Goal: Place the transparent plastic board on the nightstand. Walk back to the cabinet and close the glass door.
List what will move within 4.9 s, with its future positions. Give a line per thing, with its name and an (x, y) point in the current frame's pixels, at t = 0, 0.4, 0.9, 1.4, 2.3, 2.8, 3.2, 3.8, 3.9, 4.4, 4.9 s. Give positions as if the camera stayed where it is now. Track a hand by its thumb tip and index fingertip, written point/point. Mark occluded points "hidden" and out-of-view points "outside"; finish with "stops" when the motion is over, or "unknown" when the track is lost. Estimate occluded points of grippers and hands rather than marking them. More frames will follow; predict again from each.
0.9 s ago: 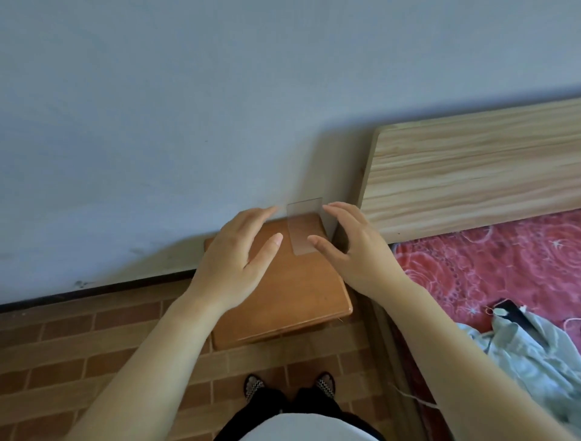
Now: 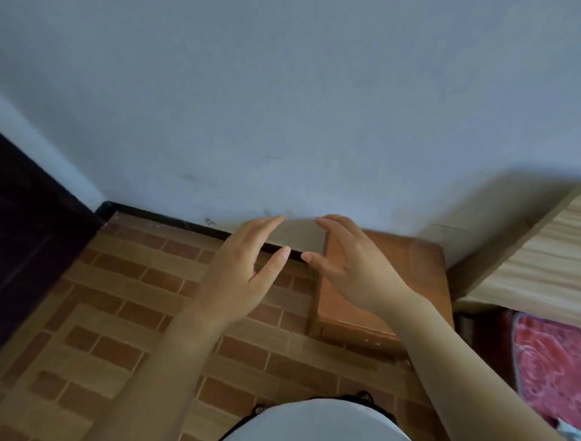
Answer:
left hand: (289, 248)/(291, 212) outside outside outside unknown
right hand: (302, 252)/(313, 211) outside outside outside unknown

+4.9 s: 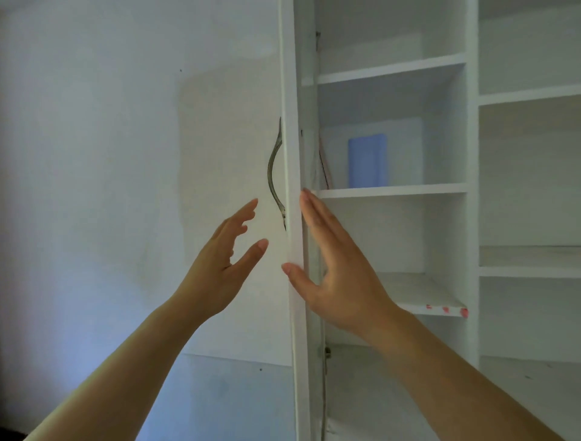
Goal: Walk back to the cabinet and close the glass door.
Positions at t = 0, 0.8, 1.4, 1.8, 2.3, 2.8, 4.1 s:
white-framed glass cabinet door: (302, 218) (383, 191) (425, 183) (420, 188) (403, 191) (399, 193) (425, 194)
left hand: (267, 240)/(258, 196) (442, 204)/(427, 143) (482, 218)/(470, 176) (469, 233)/(459, 198) (451, 244)/(446, 207) (439, 249)/(430, 217) (467, 254)/(444, 225)
right hand: (279, 262)/(301, 189) (446, 251)/(465, 188) (493, 245)/(514, 198) (483, 247)/(510, 202) (463, 256)/(485, 217) (455, 268)/(479, 224) (477, 259)/(479, 221)

